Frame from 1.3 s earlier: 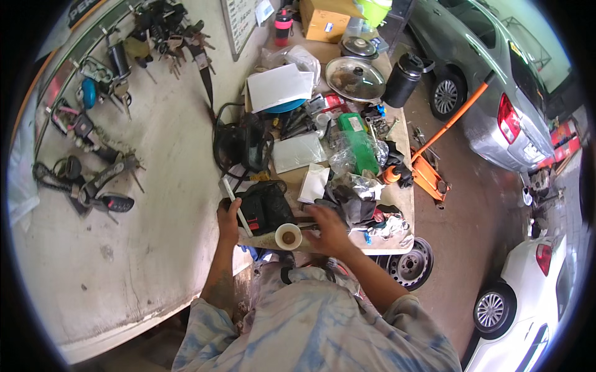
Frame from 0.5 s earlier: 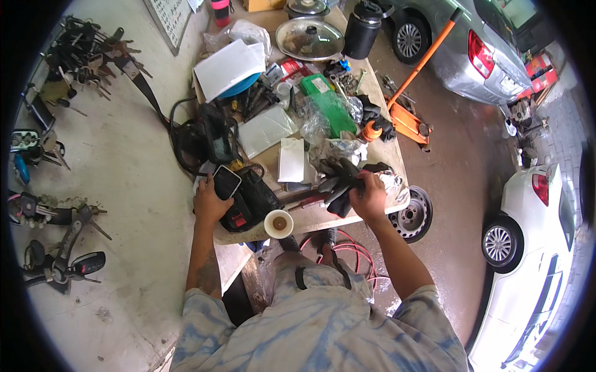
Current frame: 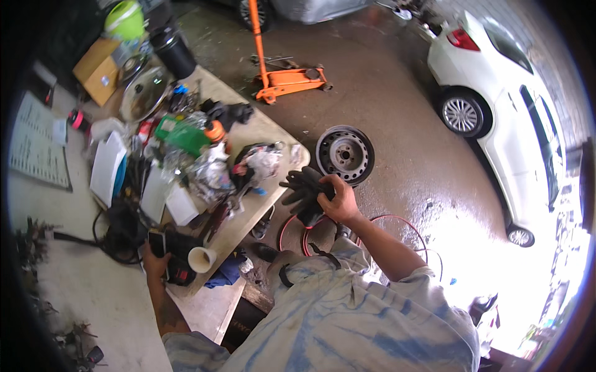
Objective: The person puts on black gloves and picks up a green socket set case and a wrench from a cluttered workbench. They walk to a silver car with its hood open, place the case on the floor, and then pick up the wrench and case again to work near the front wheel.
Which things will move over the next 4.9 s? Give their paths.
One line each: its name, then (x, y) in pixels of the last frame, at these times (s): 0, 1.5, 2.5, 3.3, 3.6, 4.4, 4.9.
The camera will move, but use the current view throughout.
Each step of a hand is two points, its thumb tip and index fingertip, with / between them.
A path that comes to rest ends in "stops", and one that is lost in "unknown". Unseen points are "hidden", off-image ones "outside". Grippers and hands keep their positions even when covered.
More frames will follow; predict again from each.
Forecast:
black work glove: (305, 194) (441, 92) (375, 34) (357, 26) (350, 23) (345, 34) hidden
left hand: (167, 256)/(145, 240) (451, 97)/(441, 89) (364, 24)/(362, 30) (350, 20)/(346, 23) (336, 16)/(330, 18) (330, 19)/(329, 25) (331, 24)/(330, 31)
right hand: (324, 194)/(325, 180) (446, 92)/(444, 92) (361, 20)/(360, 20) (329, 9)/(325, 16) (325, 18)/(322, 23) (314, 24)/(310, 27) (312, 31)/(310, 34)

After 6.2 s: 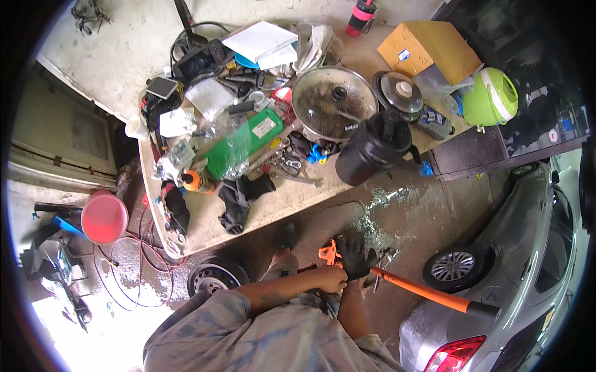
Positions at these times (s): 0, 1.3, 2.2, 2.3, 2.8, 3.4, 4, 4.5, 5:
green socket set case: (243, 144) (242, 118) (497, 106) (488, 139) (486, 176) (517, 191) (526, 165) (530, 161) (526, 158)
black work glove: hidden (215, 158) (411, 160) (427, 161) (483, 167) (520, 174) (527, 154) (530, 148) (525, 134)
left hand: (344, 287)/(339, 285) (233, 144)/(222, 111) (478, 117)/(485, 83) (473, 152)/(484, 120) (484, 179)/(488, 164) (519, 193)/(522, 183) (527, 168)/(529, 161) (530, 149)/(529, 142) (527, 133)/(524, 129)
right hand: (373, 243)/(355, 232) (416, 265)/(407, 261) (379, 293)/(369, 291) (383, 291)/(373, 289) (458, 244)/(452, 243) (526, 211)/(521, 209) (534, 170)/(530, 171) (537, 165)/(534, 166) (530, 160)/(529, 160)

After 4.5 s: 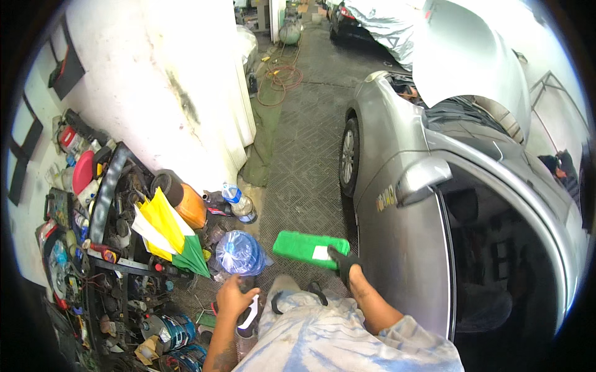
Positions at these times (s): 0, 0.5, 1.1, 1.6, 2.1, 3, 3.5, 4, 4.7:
green socket set case: (310, 249) (324, 164) (331, 131) (324, 126) (331, 128) stops
black work glove: (245, 314) (241, 204) (246, 132) (272, 98) (264, 93) (314, 94) (316, 89) (324, 82) hidden
left hand: (256, 293)/(238, 277) (247, 177)/(238, 176) (250, 128)/(250, 129) (271, 96)/(270, 97) (264, 91)/(263, 92) (325, 94)/(324, 96) (325, 90)/(328, 91) (332, 80)/(332, 82) (333, 76)/(332, 77)
right hand: (330, 247)/(330, 248) (333, 162)/(332, 164) (338, 129)/(333, 132) (328, 123)/(327, 130) (334, 135)/(332, 139) (326, 126)/(324, 128) (344, 109)/(342, 111) (341, 101)/(338, 102) (338, 94)/(336, 99)

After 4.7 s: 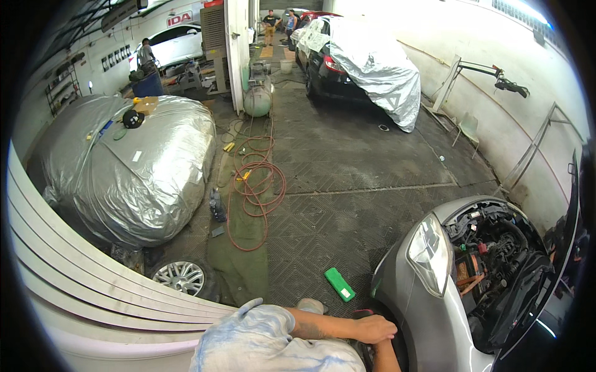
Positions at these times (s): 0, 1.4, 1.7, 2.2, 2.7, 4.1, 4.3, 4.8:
black work glove: hidden (381, 309) (399, 308) (382, 299) (381, 300) (396, 343) outside outside
left hand: (389, 337)/(387, 333) (394, 270)/(402, 269) (382, 293)/(383, 303) (377, 292)/(370, 296) (380, 305)/(375, 306) (385, 333)/(387, 329) outside unknown
right hand: (378, 313)/(372, 312) (389, 315)/(387, 308) (412, 321)/(406, 315) (426, 329)/(409, 313) (395, 317)/(393, 304) (383, 352)/(395, 358) outside unknown

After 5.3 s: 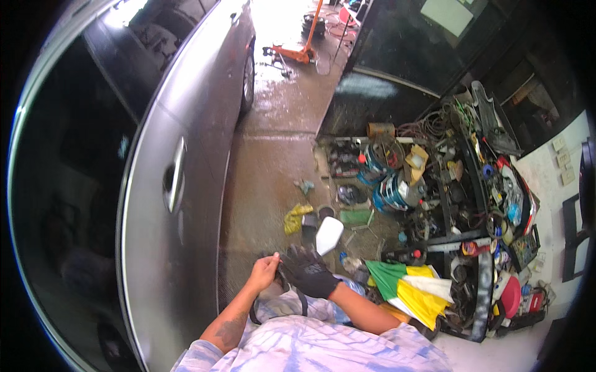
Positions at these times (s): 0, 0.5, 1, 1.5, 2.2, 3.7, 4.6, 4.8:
black work glove: (277, 268) (274, 125) (277, 60) (290, 22) outside (348, 13) (341, 26) (334, 32)
left hand: (276, 253)/(278, 266) (272, 119)/(270, 132) (276, 57)/(273, 64) (305, 22)/(302, 26) outside (347, 11)/(348, 14) (342, 25)/(342, 29) (333, 29)/(334, 33)
right hand: (291, 279)/(281, 265) (279, 130)/(273, 117) (279, 50)/(278, 46) (335, 44)/(336, 47) (344, 51)/(343, 54) (349, 20)/(351, 24) (295, 26)/(294, 27) (308, 26)/(305, 29)

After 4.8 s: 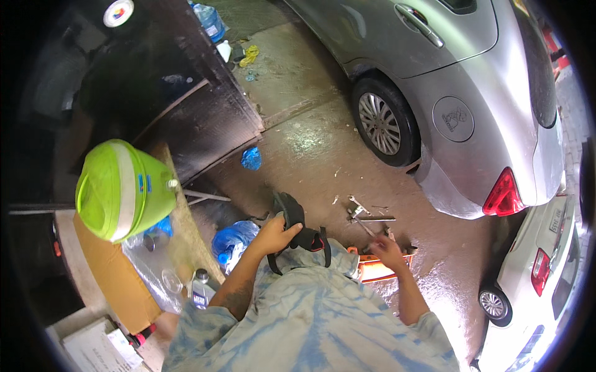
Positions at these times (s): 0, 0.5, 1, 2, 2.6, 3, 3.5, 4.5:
black work glove: (296, 223) (257, 132) (307, 34) (325, 9) (359, 81) (379, 140) (412, 227) (424, 244)
left hand: (301, 226)/(297, 225) (266, 111)/(263, 122) (308, 35)/(303, 28) (335, 8)/(331, 10) (365, 85)/(359, 81) (377, 143)/(377, 134) (408, 224)/(407, 232) (417, 256)/(411, 263)
right hand: (372, 250)/(374, 244) (329, 98)/(321, 96) (306, 37)/(307, 36) (329, 6)/(326, 16) (361, 67)/(351, 79) (377, 132)/(371, 136) (418, 217)/(409, 216) (435, 221)/(426, 222)

